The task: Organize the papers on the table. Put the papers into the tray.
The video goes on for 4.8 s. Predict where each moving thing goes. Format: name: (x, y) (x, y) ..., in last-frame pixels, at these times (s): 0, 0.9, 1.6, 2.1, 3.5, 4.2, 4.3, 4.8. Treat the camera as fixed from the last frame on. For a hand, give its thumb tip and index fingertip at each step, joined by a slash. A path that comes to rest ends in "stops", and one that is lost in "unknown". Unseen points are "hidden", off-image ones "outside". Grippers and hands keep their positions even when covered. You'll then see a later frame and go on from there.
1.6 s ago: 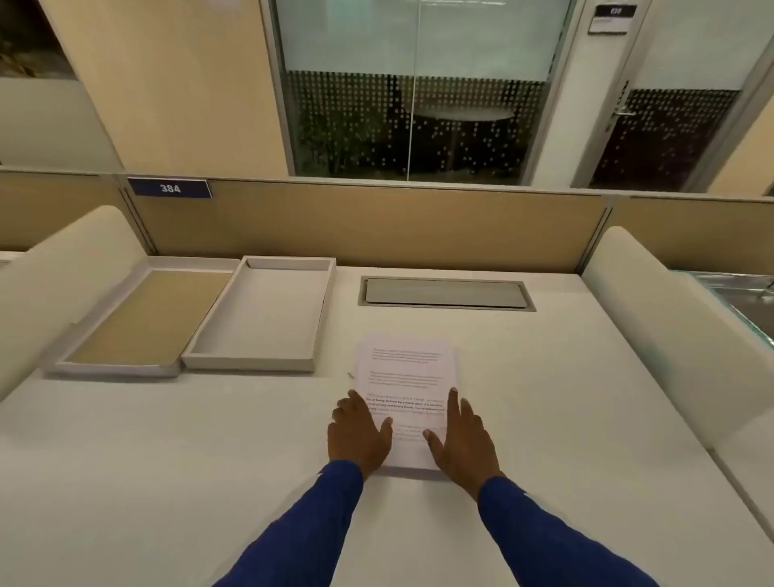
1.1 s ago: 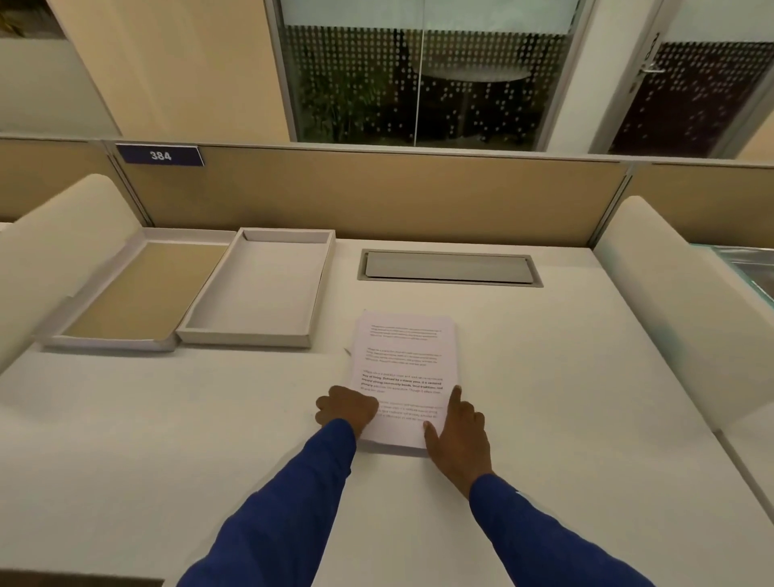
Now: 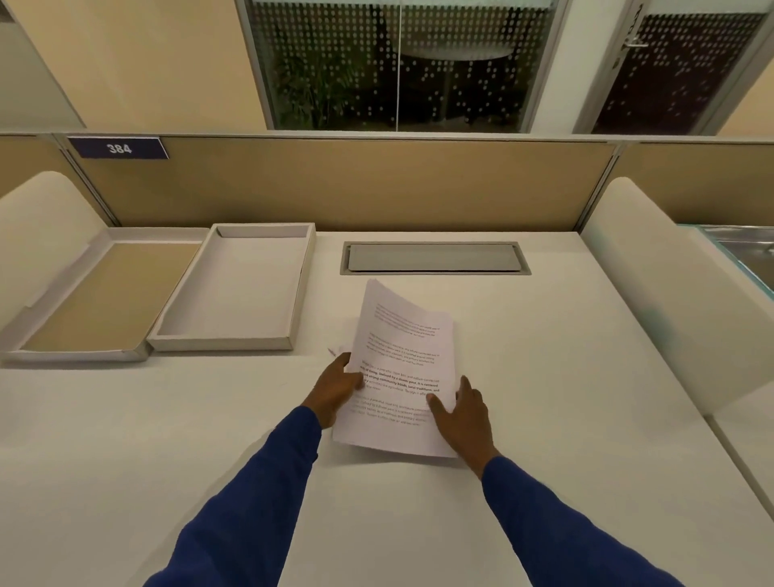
stack of printed papers: (399, 375) (432, 362) (457, 355) (461, 358) (363, 262) (324, 287) (274, 268) (149, 228)
left hand: (363, 385)/(366, 358) (369, 385)/(359, 356) (358, 370)/(355, 338) (362, 367)/(363, 338) (337, 290)/(351, 295) (327, 375)/(324, 361) (299, 358)/(297, 344) (197, 292)/(197, 289)
right hand: (427, 394)/(461, 376) (450, 377)/(449, 348) (463, 355)/(469, 326) (454, 372)/(465, 342) (478, 289)/(469, 288) (401, 359)/(414, 340) (371, 339)/(384, 324) (260, 273)/(258, 268)

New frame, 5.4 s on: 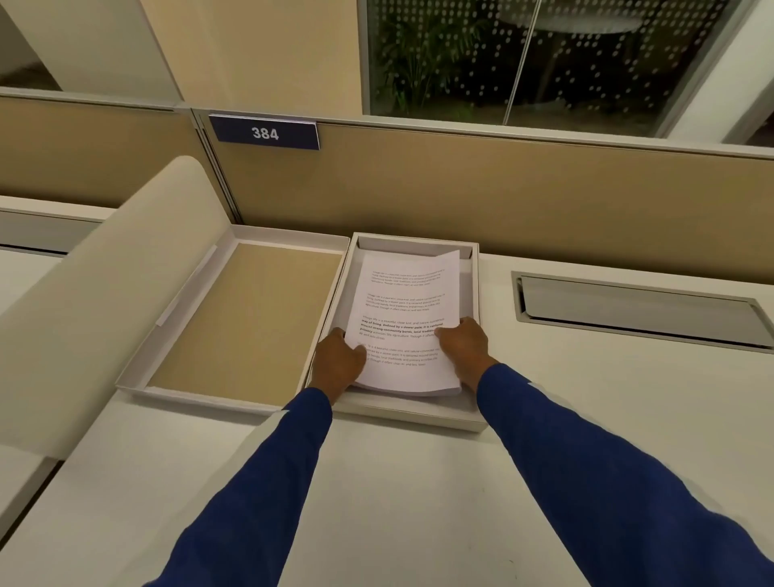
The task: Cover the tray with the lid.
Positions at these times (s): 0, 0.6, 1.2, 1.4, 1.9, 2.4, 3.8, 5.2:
stack of printed papers: (405, 322) (417, 333) (417, 333) (417, 333) (417, 333) hidden hidden hidden
green and white box lid: (242, 320) (242, 320) (236, 315) (227, 295) (380, 246) (419, 314) (404, 341) (407, 347)
left hand: (361, 343)/(351, 339) (261, 377)/(206, 389) (231, 396)/(194, 386) (233, 359)/(169, 350) (354, 355)/(333, 313) (386, 403)/(405, 370) (312, 386)/(300, 403) (371, 455)/(334, 358)
right hand: (438, 328)/(445, 327) (468, 373)/(486, 355) (471, 381)/(483, 359) (471, 383)/(481, 362) (474, 397)/(485, 379) (481, 418)/(487, 390) (482, 424)/(485, 402) (438, 420)/(480, 356)

